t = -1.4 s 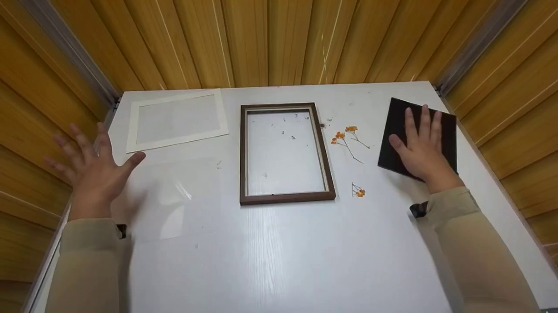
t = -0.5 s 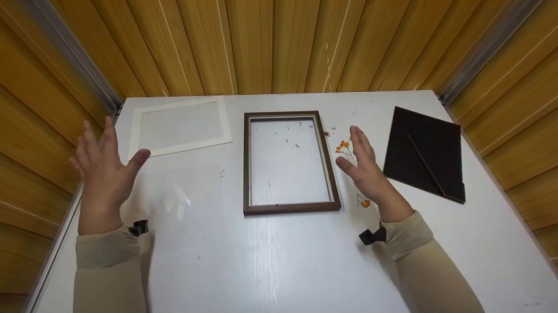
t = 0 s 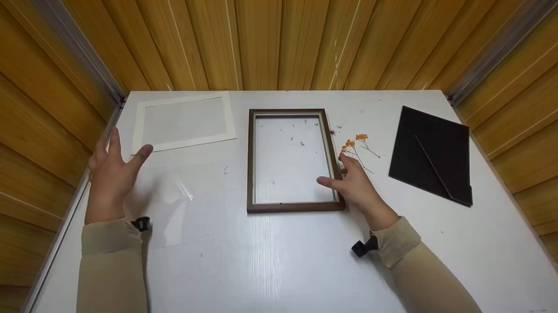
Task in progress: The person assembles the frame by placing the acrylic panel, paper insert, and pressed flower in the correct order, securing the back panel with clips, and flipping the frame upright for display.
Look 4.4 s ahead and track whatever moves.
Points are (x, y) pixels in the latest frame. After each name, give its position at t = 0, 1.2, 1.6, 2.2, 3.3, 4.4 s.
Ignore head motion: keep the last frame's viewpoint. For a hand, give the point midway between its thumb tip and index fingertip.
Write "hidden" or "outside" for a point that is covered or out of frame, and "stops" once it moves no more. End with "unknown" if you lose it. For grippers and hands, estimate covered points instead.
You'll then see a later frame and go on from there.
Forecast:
brown wooden picture frame: (293, 160) (293, 160) (293, 160) (290, 158) (281, 159) (281, 160)
clear acrylic panel: (172, 203) (168, 202) (163, 197) (145, 152) (240, 154) (269, 147)
left hand: (136, 141) (127, 197) (114, 182) (104, 154) (192, 145) (233, 169)

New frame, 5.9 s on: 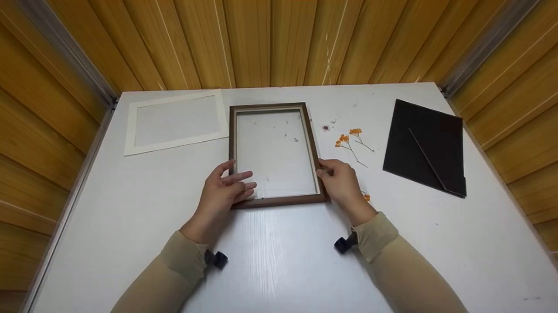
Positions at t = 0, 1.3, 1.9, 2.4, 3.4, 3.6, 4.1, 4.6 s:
left hand: (244, 175) (243, 181) (241, 184) (201, 158) (135, 153) (133, 150) (133, 137) (123, 127)

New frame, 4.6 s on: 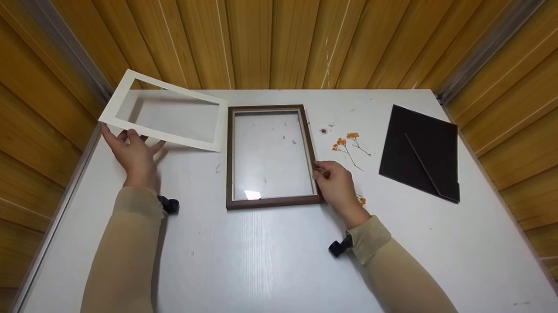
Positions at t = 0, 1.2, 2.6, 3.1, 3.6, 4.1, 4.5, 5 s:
white paper mat insert: (169, 112) (178, 97) (238, 132) (253, 156) (263, 155) (270, 152) stops
left hand: (122, 125) (122, 121) (187, 121) (213, 131) (228, 138) (235, 143) (235, 146) (233, 151)

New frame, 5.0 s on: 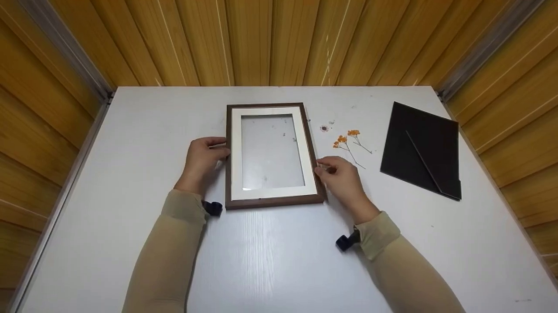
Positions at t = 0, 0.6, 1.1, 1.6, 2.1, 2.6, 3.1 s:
small orange pressed flower: (363, 199) (363, 199) (363, 199) (356, 202) (350, 200) (344, 172) (307, 123)
right hand: (323, 167) (366, 179) (358, 192) (361, 193) (361, 196) (358, 174) (319, 132)

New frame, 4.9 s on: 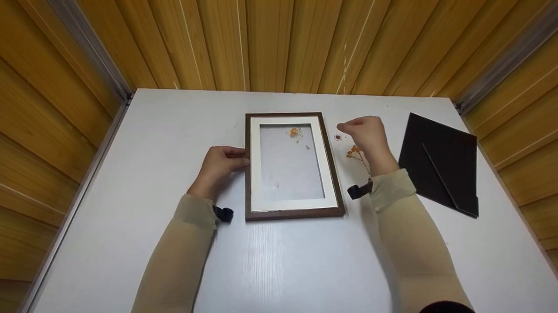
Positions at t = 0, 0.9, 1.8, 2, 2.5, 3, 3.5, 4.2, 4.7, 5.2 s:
medium orange pressed flower: (370, 148) (370, 148) (373, 147) (373, 147) (373, 145) (338, 128) (289, 130) (273, 139) stops
right hand: (345, 130) (392, 155) (388, 167) (387, 167) (385, 164) (352, 152) (307, 152) (289, 155) (296, 146) (365, 147)

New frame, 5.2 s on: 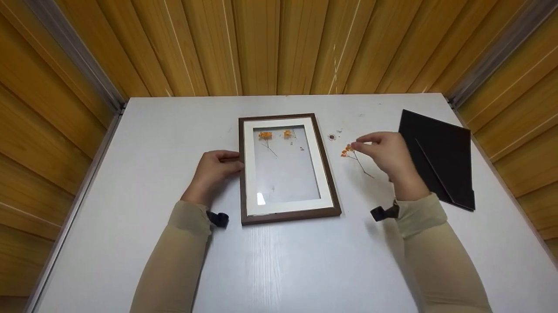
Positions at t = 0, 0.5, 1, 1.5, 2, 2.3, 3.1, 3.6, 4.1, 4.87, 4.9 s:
long-stemmed orange pressed flower: (354, 155) (354, 155) (354, 155) (356, 154) (343, 145) (326, 139) (293, 146) (292, 153) stops
right hand: (358, 146) (374, 162) (377, 180) (377, 182) (364, 176) (346, 169) (311, 177) (310, 182) (316, 158) (343, 125) (343, 125)

